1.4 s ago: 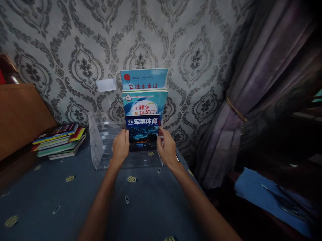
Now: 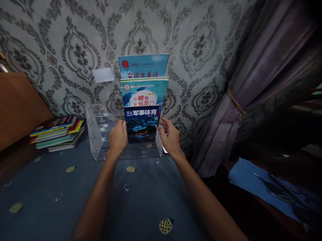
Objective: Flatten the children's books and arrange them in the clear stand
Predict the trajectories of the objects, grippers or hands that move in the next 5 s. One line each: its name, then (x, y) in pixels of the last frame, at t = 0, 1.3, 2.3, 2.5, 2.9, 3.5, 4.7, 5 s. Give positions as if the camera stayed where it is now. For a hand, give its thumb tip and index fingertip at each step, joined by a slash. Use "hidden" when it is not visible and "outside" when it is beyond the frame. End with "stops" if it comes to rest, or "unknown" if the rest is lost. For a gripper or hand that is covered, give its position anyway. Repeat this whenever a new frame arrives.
magenta and black children's book: (54, 124) (52, 125) (53, 125) (53, 126) (47, 139) (52, 174) (107, 205) (140, 218)
left hand: (124, 122)/(126, 127) (70, 126)/(66, 123) (63, 131)/(64, 128) (60, 133)/(64, 130) (51, 158)/(60, 149) (59, 188)/(63, 179) (102, 189)/(104, 175) (137, 191)/(141, 176)
right hand: (161, 127)/(159, 117) (109, 207)/(107, 208) (111, 204)/(109, 208) (110, 204)/(109, 209) (106, 204)/(106, 208) (106, 203)/(105, 208) (129, 182)/(125, 186) (143, 172)/(139, 173)

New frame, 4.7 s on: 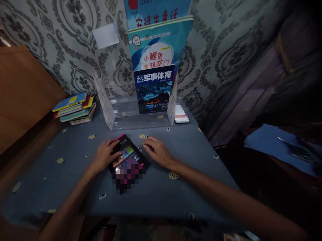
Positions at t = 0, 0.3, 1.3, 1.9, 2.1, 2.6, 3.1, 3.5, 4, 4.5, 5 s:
magenta and black children's book: (126, 161) (155, 168) (159, 164) (159, 164) (158, 164) (154, 156) (155, 155) (152, 154) (153, 153) (154, 150) (153, 147)
left hand: (120, 151)/(121, 142) (151, 153)/(154, 142) (147, 149)/(150, 147) (147, 150)/(150, 148) (148, 148)/(150, 148) (147, 141)/(149, 142) (148, 141)/(152, 139) (154, 140)/(163, 136) (161, 153)/(168, 150) (167, 173)/(171, 159) (168, 167)/(169, 155)
right hand: (144, 145)/(140, 148) (156, 137)/(153, 139) (153, 150)/(147, 145) (160, 143)/(157, 141) (162, 141)/(158, 140) (165, 137)/(159, 136) (167, 135)/(160, 131) stops

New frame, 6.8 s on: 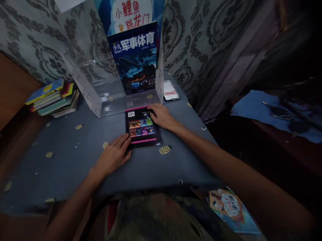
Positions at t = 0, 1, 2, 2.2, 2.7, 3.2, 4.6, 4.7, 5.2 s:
magenta and black children's book: (142, 127) (125, 134) (126, 136) (128, 137) (138, 133) (138, 132) (131, 126) (130, 123) (133, 124)
left hand: (129, 150)/(132, 139) (142, 136)/(139, 132) (123, 127)/(120, 124) (122, 127)/(120, 126) (145, 145)/(141, 136) (148, 152)/(147, 145) (120, 122)/(117, 111) (119, 121)/(116, 109) (119, 127)/(123, 121)
right hand: (150, 114)/(147, 110) (150, 115)/(145, 114) (146, 126)/(142, 127) (147, 124)/(143, 124) (150, 120)/(146, 118) (150, 121)/(145, 120) (142, 128)/(140, 126) (142, 129)/(141, 126) (148, 123)/(144, 121)

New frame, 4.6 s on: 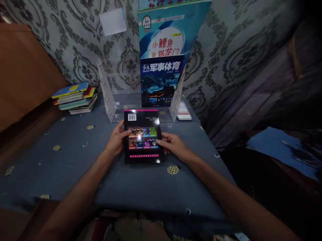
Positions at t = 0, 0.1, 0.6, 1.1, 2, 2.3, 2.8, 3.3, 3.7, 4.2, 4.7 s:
magenta and black children's book: (143, 136) (143, 133) (147, 135) (149, 143) (150, 143) (150, 144) (151, 144) (151, 145) (151, 143) (142, 149) (138, 150)
left hand: (134, 129)/(132, 118) (134, 129)/(131, 117) (134, 134)/(138, 129) (133, 146)/(146, 137) (141, 133)/(143, 128) (141, 133)/(143, 127) (141, 132)/(143, 127) (148, 132)/(153, 129) (155, 130)/(163, 127) (155, 132)/(161, 134) (160, 143)/(163, 136)
right hand: (154, 140)/(151, 137) (154, 141)/(151, 138) (161, 136)/(157, 133) (168, 138)/(157, 135) (164, 136)/(155, 133) (156, 136)/(149, 132) (161, 131)/(155, 127) (167, 126)/(160, 118) (168, 126)/(162, 117) (168, 125)/(162, 119) (167, 125)/(161, 122)

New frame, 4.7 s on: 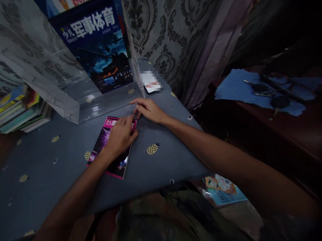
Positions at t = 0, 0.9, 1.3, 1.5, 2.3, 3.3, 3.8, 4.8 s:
magenta and black children's book: (113, 145) (115, 146) (119, 135) (121, 130) (120, 128) (119, 132) (119, 127) (127, 122)
left hand: (135, 128)/(136, 119) (112, 172)/(118, 143) (123, 159)/(121, 139) (129, 151)/(125, 136) (130, 152)/(133, 140) (100, 123)/(104, 122) (94, 118)/(103, 114) (110, 133)/(108, 120)
right hand: (135, 106)/(128, 105) (133, 112)/(125, 112) (135, 108)/(127, 107) (134, 108)/(126, 107) (128, 123)/(124, 118) (124, 133)/(122, 118) (133, 115)/(134, 99) (146, 123)/(139, 118)

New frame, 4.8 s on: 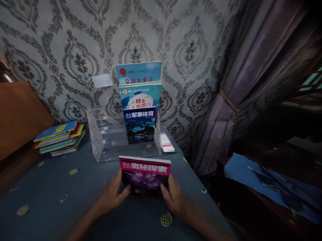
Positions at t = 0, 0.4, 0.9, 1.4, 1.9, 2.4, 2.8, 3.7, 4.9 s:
magenta and black children's book: (145, 177) (140, 145) (143, 123) (140, 126) (140, 128) (141, 128) (141, 128) (142, 125) (141, 125)
left hand: (129, 183)/(129, 168) (125, 150)/(124, 142) (128, 131)/(126, 121) (128, 132)/(126, 123) (129, 132)/(126, 124) (127, 131)/(126, 130) (127, 131)/(127, 130) (129, 128)/(130, 128) (128, 128)/(127, 127)
right hand: (162, 184)/(156, 176) (155, 151)/(153, 149) (157, 123)/(152, 118) unknown

